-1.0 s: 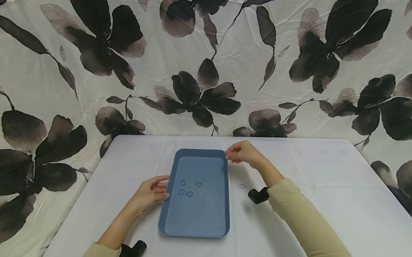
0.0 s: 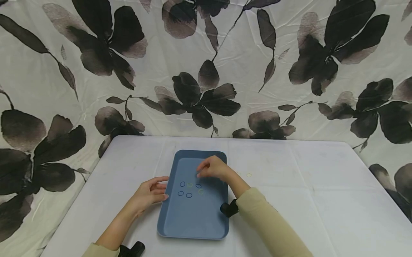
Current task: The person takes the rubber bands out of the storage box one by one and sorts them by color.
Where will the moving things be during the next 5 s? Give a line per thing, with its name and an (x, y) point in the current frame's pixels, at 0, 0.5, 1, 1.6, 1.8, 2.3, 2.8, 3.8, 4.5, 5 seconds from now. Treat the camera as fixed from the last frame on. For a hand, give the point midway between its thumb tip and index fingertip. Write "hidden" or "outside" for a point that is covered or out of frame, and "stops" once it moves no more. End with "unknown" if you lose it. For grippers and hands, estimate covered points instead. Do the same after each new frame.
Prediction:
yellow rubber band: (190, 185) (190, 185) (191, 185) (190, 179) (191, 177) (194, 175) (195, 177) (213, 170) (233, 166) (243, 166)
right hand: (192, 173) (186, 181) (185, 184) (185, 178) (187, 176) (191, 175) (191, 178) (207, 168) (227, 162) (238, 164)

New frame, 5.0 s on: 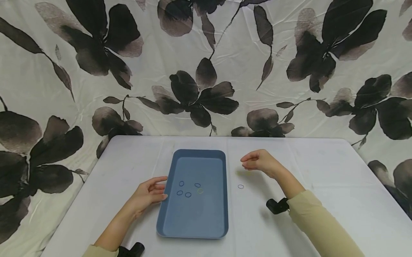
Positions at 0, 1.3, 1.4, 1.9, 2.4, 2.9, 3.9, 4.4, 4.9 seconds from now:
yellow rubber band: (242, 165) (258, 169) (258, 170) (257, 172) stops
right hand: (237, 162) (252, 168) (252, 169) (250, 171) (249, 171) (249, 172) (242, 161) (224, 157) (206, 161)

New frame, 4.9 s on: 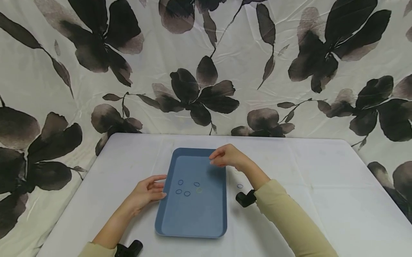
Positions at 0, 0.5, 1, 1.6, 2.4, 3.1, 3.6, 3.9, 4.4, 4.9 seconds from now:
blue rubber band: (196, 184) (196, 184) (196, 184) (196, 184) (196, 184) (196, 178) (198, 177) (202, 173) (208, 172) (217, 169)
right hand: (206, 160) (190, 169) (189, 176) (190, 183) (193, 184) (192, 178) (193, 174) (195, 170) (202, 168) (211, 166)

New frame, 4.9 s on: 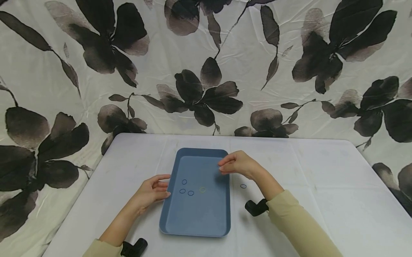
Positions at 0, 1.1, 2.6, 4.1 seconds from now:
blue rubber band: (220, 169) (240, 170) (255, 183) (256, 186)
right hand: (214, 166) (234, 167) (248, 181) (251, 176)

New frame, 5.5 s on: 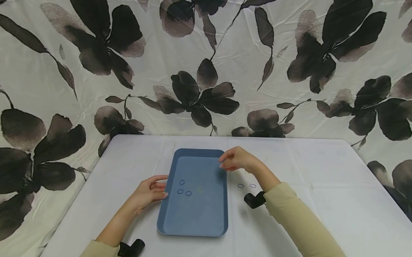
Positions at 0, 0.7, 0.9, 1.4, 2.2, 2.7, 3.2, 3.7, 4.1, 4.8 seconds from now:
yellow rubber band: (200, 190) (200, 190) (200, 190) (200, 190) (201, 191) (200, 188) (199, 184) (201, 179) (202, 177) (209, 174)
right hand: (214, 163) (197, 174) (195, 175) (194, 186) (196, 192) (196, 188) (194, 182) (195, 178) (196, 174) (203, 172)

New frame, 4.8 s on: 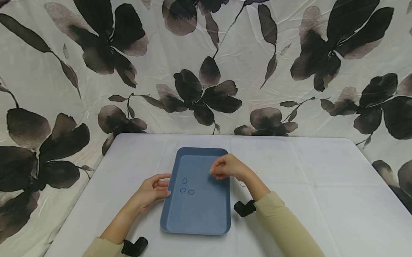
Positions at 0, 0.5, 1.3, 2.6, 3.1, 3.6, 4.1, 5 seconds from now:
yellow rubber band: (211, 173) (219, 172) (228, 170) (250, 164) (262, 166) (267, 169) stops
right hand: (205, 170) (212, 170) (223, 168) (245, 163) (256, 164) (261, 167) stops

